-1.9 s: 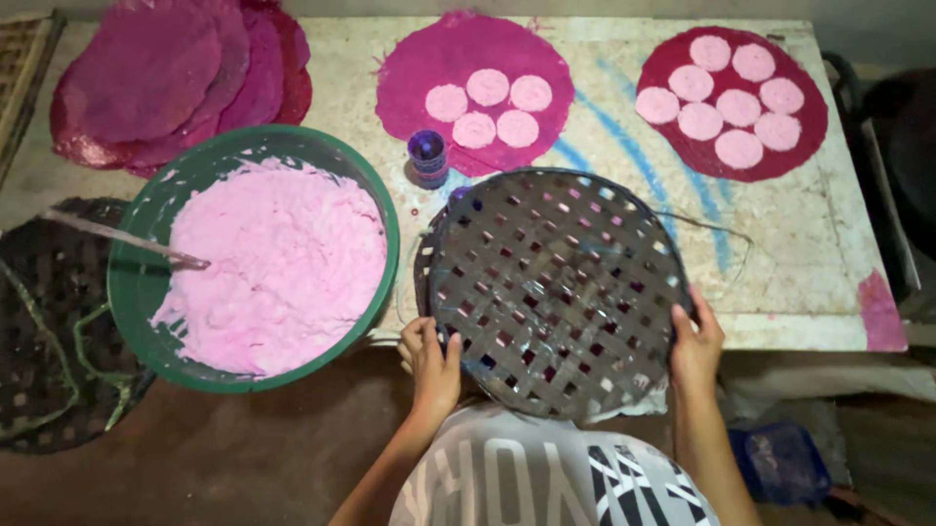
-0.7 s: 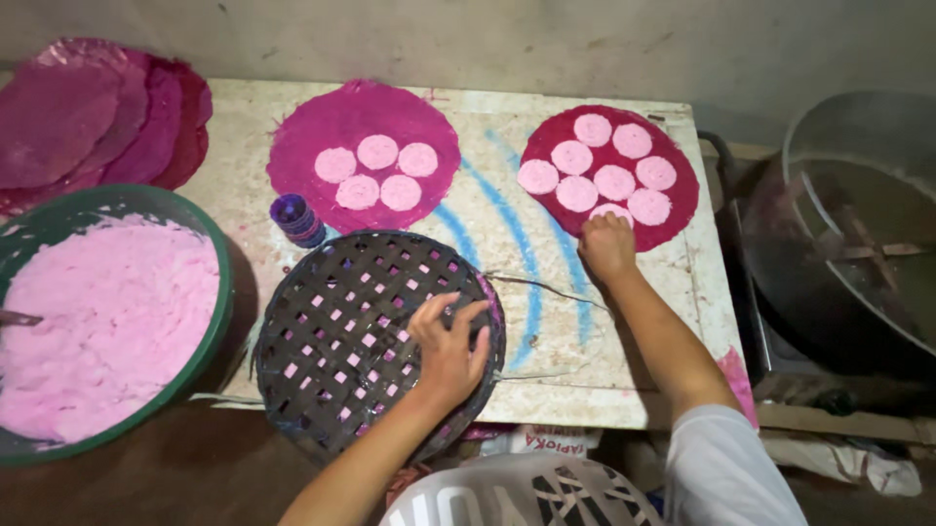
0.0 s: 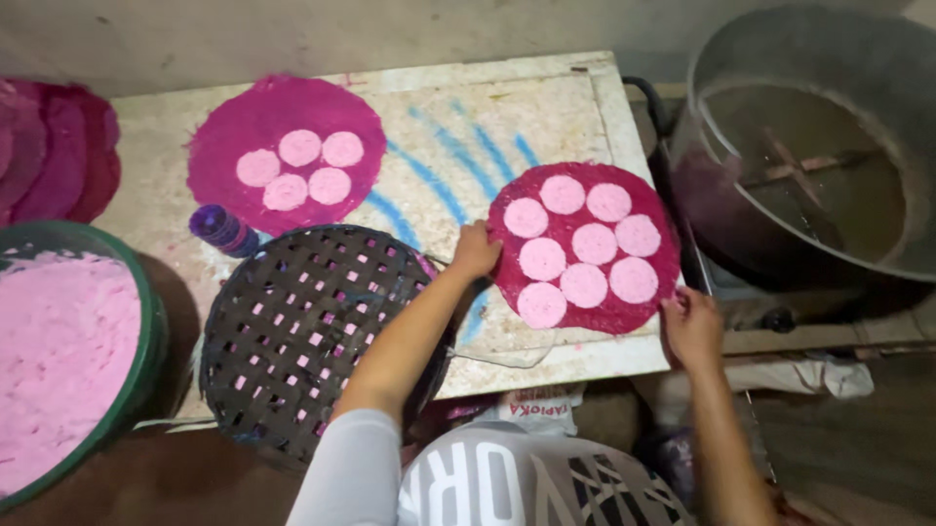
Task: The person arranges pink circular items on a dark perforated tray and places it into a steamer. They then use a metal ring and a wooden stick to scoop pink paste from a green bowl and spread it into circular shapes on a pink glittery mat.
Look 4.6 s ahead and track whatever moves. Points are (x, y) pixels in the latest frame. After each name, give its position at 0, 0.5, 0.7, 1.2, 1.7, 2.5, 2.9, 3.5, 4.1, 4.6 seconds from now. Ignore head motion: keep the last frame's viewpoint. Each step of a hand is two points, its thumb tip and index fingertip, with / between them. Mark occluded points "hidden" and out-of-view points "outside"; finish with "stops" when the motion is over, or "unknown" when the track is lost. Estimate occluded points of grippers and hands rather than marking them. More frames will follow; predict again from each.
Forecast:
dark woven round tray: (322, 345) (322, 345) (322, 345) (322, 345) (322, 345) (281, 319) (265, 314) (257, 320) (278, 315) (278, 315)
dark red mat with nine pink discs: (585, 248) (578, 252) (571, 255) (325, 278) (277, 333) (236, 324) stops
small blue cap: (209, 222) (209, 222) (209, 222) (209, 222) (209, 222) (173, 240) (137, 300) stops
small blue cap: hidden hidden hidden hidden hidden hidden (165, 318) (271, 394) stops
small purple cap: hidden hidden hidden hidden hidden hidden hidden (308, 228) (368, 194) (324, 217)
left hand: (500, 238)/(489, 222) (500, 232)/(505, 208) (503, 228)/(511, 197) (256, 276)/(247, 233) (216, 410)/(183, 390) (235, 410)/(226, 384) (222, 410)/(205, 383) (224, 420)/(203, 399) outside outside
right hand: (661, 297)/(673, 286) (646, 270)/(658, 273) (649, 258)/(657, 259) (456, 227)/(459, 223) (342, 272)/(346, 258) (190, 258)/(171, 221) (196, 335)/(164, 306) (300, 265)/(279, 227) (312, 211)/(338, 183) (265, 207)/(292, 208)

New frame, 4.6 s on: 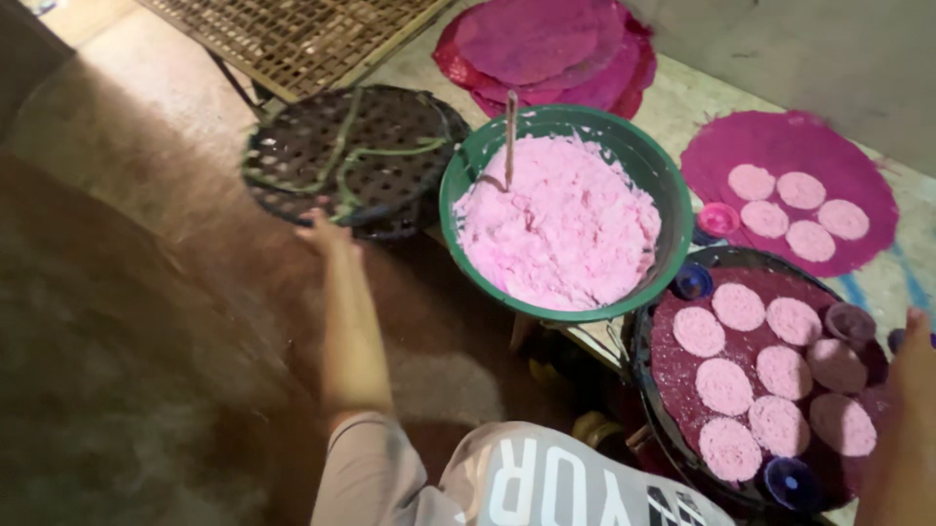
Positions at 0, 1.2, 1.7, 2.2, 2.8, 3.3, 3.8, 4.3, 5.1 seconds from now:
magenta mat with five pink discs: (788, 190) (788, 190) (788, 190) (840, 208) (897, 218) (933, 352) (935, 496) (935, 496) outside
dark woven tray with green string: (355, 153) (791, 410) (762, 424) (762, 424) (762, 424) (762, 424) (762, 424) (762, 424) outside
dark tray with white string handles: hidden hidden hidden hidden hidden hidden hidden (788, 508) outside
small purple cap: (901, 340) outside outside stops
left hand: (314, 208)/(299, 209) (658, 386)/(644, 371) (817, 274)/(818, 256) (788, 175)/(777, 171) (827, 154)/(833, 130) (749, 284)/(771, 246) (583, 366)/(574, 350) (684, 413)/(686, 393) unknown
right hand: (904, 304)/(905, 318) (896, 508)/(919, 491) outside (918, 269)/(922, 257) outside outside outside outside unknown

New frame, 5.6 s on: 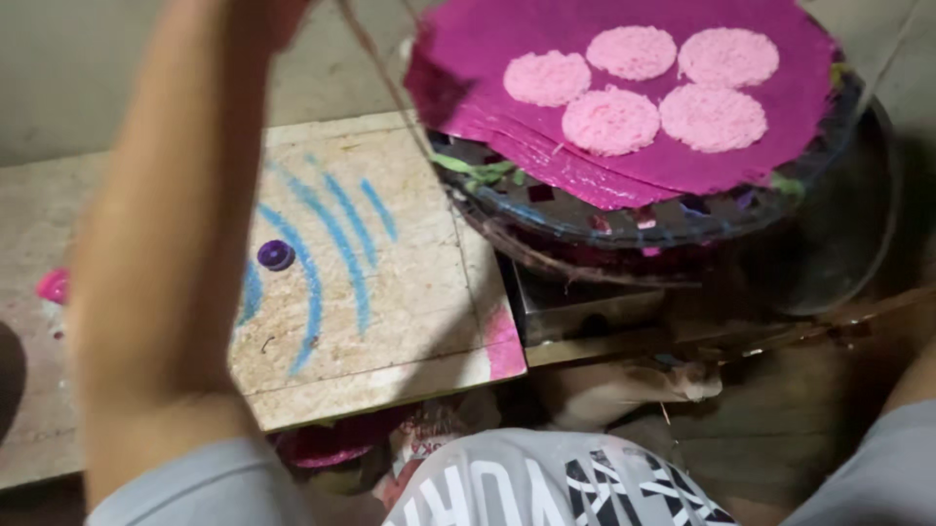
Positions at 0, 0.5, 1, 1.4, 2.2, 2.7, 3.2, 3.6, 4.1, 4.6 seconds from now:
magenta mat with five pink discs: (622, 80) (590, 74) (660, 40) (660, 40) (660, 40) hidden hidden hidden hidden hidden
dark woven tray with green string: (643, 131) (592, 110) (654, 79) (654, 79) (654, 79) hidden hidden hidden hidden hidden
dark tray with white string handles: (629, 256) (592, 180) hidden hidden hidden hidden hidden hidden hidden hidden
small purple cap: (275, 256) (275, 256) (275, 256) (275, 256) (275, 256) (275, 256) (275, 256) (275, 256) (393, 122) (296, 125)
large metal steamer lid: (841, 212) (841, 212) (831, 50) (877, 40) outside outside (750, 49) (686, 16) hidden hidden
left hand: outside outside (377, 101)/(365, 97) (367, 207)/(357, 202) (615, 111)/(576, 112) (660, 95)/(608, 113) (666, 105)/(612, 118) (504, 246)/(490, 239) (296, 394)/(291, 390) (271, 374)/(266, 374)
right hand: outside outside (881, 14)/(869, 6) (837, 52)/(825, 48) outside outside outside (685, 86)/(684, 78) (395, 153)/(398, 111) (292, 144)/(284, 111)

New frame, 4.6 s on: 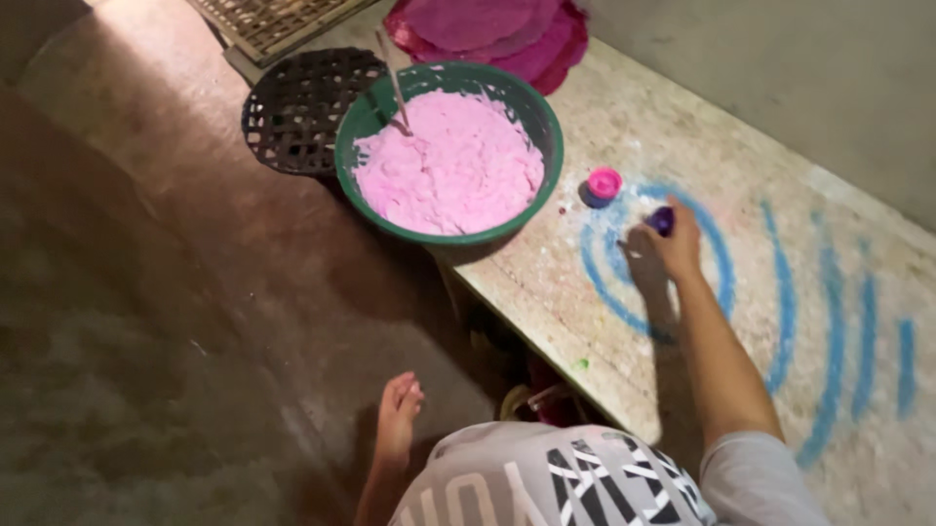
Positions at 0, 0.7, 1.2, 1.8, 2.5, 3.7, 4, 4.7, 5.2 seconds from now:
black lattice round tray: (310, 111) (302, 63) (227, 59) (350, 39) (778, 358) (735, 291) stops
small purple cap: (661, 221) (580, 163) hidden hidden (547, 88) stops
stack of glittery red and pink mats: (566, 504) (566, 504) (566, 504) (566, 504) (566, 504) (566, 504) (550, 361) (546, 385) (534, 495)
wooden press with brass cylinder: hidden hidden hidden hidden hidden hidden hidden (514, 327) (529, 421)
pink spatula: hidden hidden hidden hidden hidden hidden hidden (556, 358) (531, 480)
white tapioca sack: hidden hidden hidden hidden hidden (603, 383) (541, 498) stops
left hand: (414, 386)/(412, 374) (296, 129)/(307, 131) (233, 135)/(236, 131) (278, 171)/(283, 149) (550, 281)/(560, 264) (434, 309)/(444, 307) (474, 321)/(480, 314) (540, 332)/(538, 337) (493, 419)/(511, 396)
right hand: (635, 225)/(665, 193) (554, 161)/(577, 127) (559, 145)/(592, 123) (512, 268)/(550, 215) (771, 414)/(775, 398) (566, 337)/(562, 345) (613, 337)/(605, 348) (562, 366)/(565, 357) (472, 483)/(483, 470)

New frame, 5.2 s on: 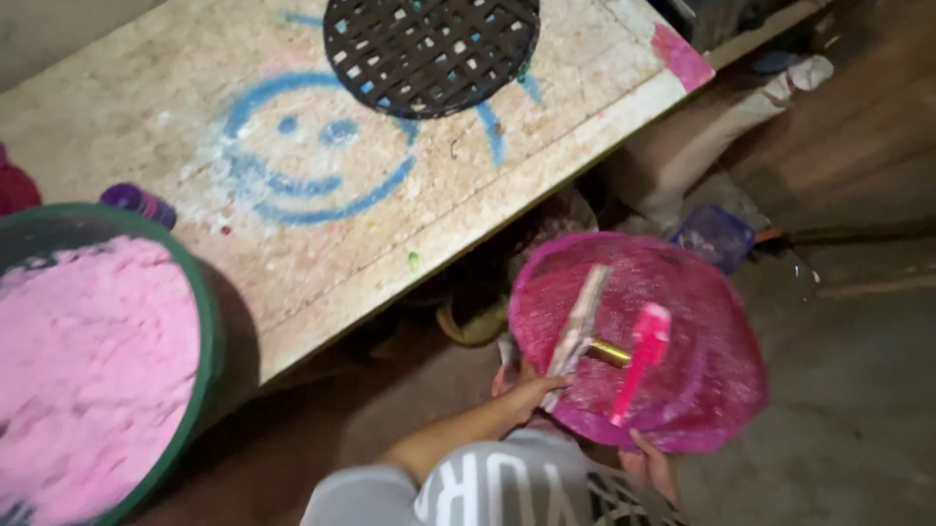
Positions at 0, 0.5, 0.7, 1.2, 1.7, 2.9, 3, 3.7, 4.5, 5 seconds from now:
stack of glittery red and pink mats: (638, 342) (642, 234) (519, 176) (401, 212) (377, 234) (377, 234) (377, 234) (342, 253) (332, 239) (332, 239)
wooden press with brass cylinder: (576, 336) (537, 267) (421, 238) (346, 264) (321, 278) (370, 224) (371, 234) (325, 255) stops
pink spatula: (641, 359) (632, 291) (509, 227) (395, 223) (350, 219) (439, 190) stops
left hand: (571, 378)/(546, 345) (519, 345)/(482, 287) (429, 316)/(396, 275) (371, 321)/(316, 331) (357, 301)/(295, 290) (288, 315)/(262, 290) (285, 355)/(240, 339) (308, 364)/(249, 367) (294, 360)/(268, 346) (375, 332)/(352, 323)
right hand: (631, 419)/(616, 399) (627, 387)/(643, 350) (554, 319)/(557, 284) (494, 270)/(494, 277) (395, 275)/(373, 242) (386, 312)/(384, 268) (401, 310)/(397, 270) (457, 261)/(448, 240) (572, 285)/(570, 268) (786, 158)/(783, 147)

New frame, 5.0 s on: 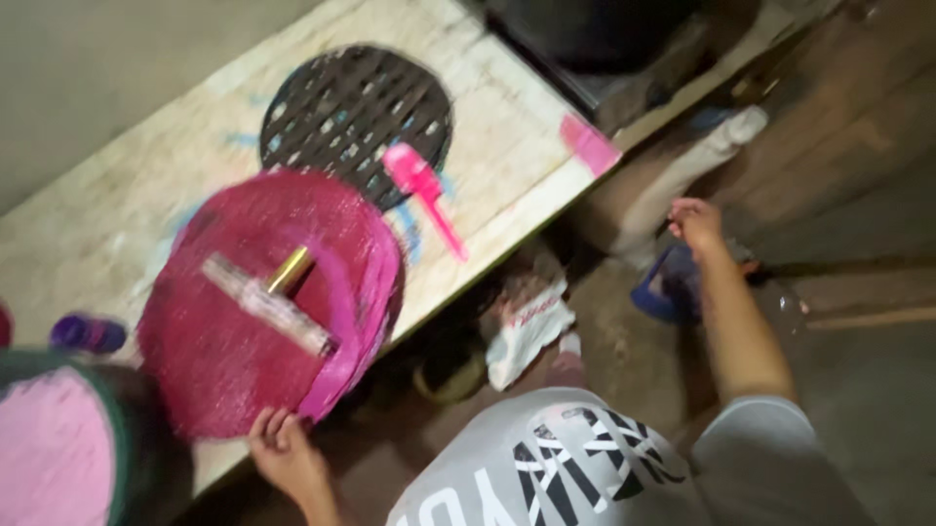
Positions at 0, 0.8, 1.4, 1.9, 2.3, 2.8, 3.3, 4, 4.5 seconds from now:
stack of glittery red and pink mats: (271, 304) (271, 304) (271, 304) (271, 304) (271, 304) (256, 336) (254, 322) (253, 325) (265, 329)
blue bowl of white powder: hidden hidden (723, 204) (529, 221) (551, 194) stops
thin pale ring mold: hidden hidden hidden hidden hidden hidden hidden (485, 214) (493, 195)
left hand: (291, 419)/(268, 413) (452, 294)/(427, 287) (445, 273)/(431, 262) (232, 461)/(216, 449) (233, 477)/(236, 466) (250, 432)/(256, 421) (263, 416)/(262, 401) (249, 426)/(239, 422) (223, 429)/(175, 435)
right hand: (663, 195)/(660, 184) (727, 133)/(740, 111) (758, 222)/(764, 208) (496, 275)/(486, 260) (474, 258)/(481, 253) (493, 237)/(495, 231) (491, 218)/(484, 207) (504, 220)/(502, 215) (487, 222)/(479, 208)

